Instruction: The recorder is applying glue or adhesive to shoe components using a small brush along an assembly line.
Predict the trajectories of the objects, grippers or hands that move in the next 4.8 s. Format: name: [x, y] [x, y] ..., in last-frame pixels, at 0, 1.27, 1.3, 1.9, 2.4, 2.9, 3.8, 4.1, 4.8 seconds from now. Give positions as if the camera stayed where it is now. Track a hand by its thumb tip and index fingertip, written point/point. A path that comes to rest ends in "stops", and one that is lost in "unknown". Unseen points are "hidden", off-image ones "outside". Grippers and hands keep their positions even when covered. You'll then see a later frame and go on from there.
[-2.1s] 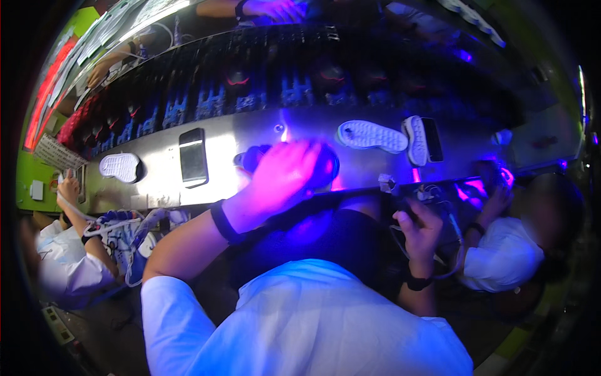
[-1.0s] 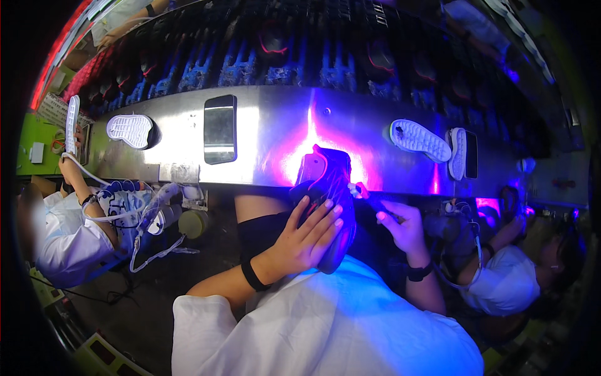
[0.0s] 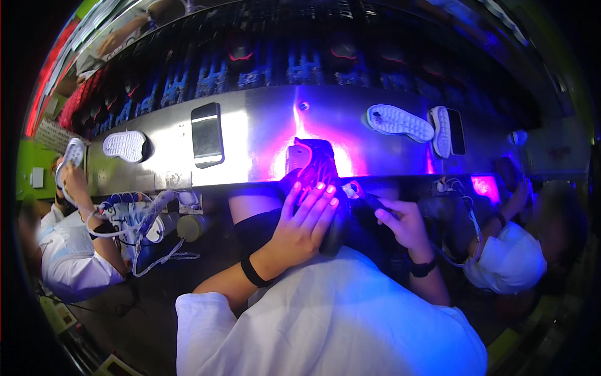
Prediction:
black shoe upper with red trim: [317, 183] [361, 163] [363, 160] [360, 142] [346, 176] [348, 188] [339, 192] [332, 191] [339, 185]
black-handled glue brush: [370, 200] [415, 202] [417, 199] [405, 160] [408, 158] [409, 175] [393, 195] [399, 206] [428, 195]
left hand: [324, 225]/[332, 201] [376, 179]/[372, 132] [377, 175]/[372, 128] [330, 154]/[344, 105] [354, 221]/[352, 153] [375, 203]/[369, 173] [346, 177]/[348, 169] [341, 167]/[337, 159] [332, 145]/[353, 166]
right hand: [375, 216]/[373, 204] [411, 217]/[417, 203] [414, 212]/[421, 198] [401, 173]/[401, 160] [410, 176]/[407, 158] [412, 192]/[408, 177] [397, 209]/[394, 194] [404, 222]/[399, 208] [432, 211]/[432, 191]

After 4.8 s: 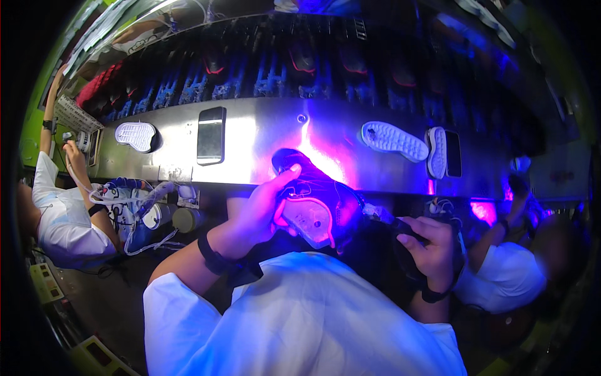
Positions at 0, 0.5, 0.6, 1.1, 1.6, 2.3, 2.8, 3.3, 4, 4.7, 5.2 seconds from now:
black shoe upper with red trim: [315, 197] [316, 198] [313, 197] [304, 206] [315, 155] [253, 69] [278, 62] stops
black-handled glue brush: [394, 223] [385, 197] [379, 195] [369, 211] [365, 203] [419, 183] [416, 170] [410, 187] [417, 195] [353, 172] [357, 203]
black shoe upper with red trim: [302, 57] [302, 57] [302, 57] [302, 57] [302, 57] [302, 57] [293, 36] [351, 61] [321, 164] [310, 185] [312, 187]
left hand: [294, 164]/[317, 186] [289, 186]/[327, 207] [288, 189]/[328, 209] [290, 187]/[325, 217] [302, 178]/[310, 123] [259, 49]/[249, 50] [301, 53]/[279, 42] [320, 70]/[320, 64] [336, 189]/[354, 168] [316, 224]/[314, 200] [309, 229]/[319, 209]
right hand: [397, 239]/[400, 219] [391, 213]/[389, 189] [382, 210]/[380, 185] [366, 223]/[365, 203] [365, 217]/[367, 198] [416, 201]/[426, 183] [412, 190]/[419, 171] [409, 207]/[412, 192] [413, 210]/[415, 197] [356, 183]/[358, 175] [358, 212]/[357, 203]

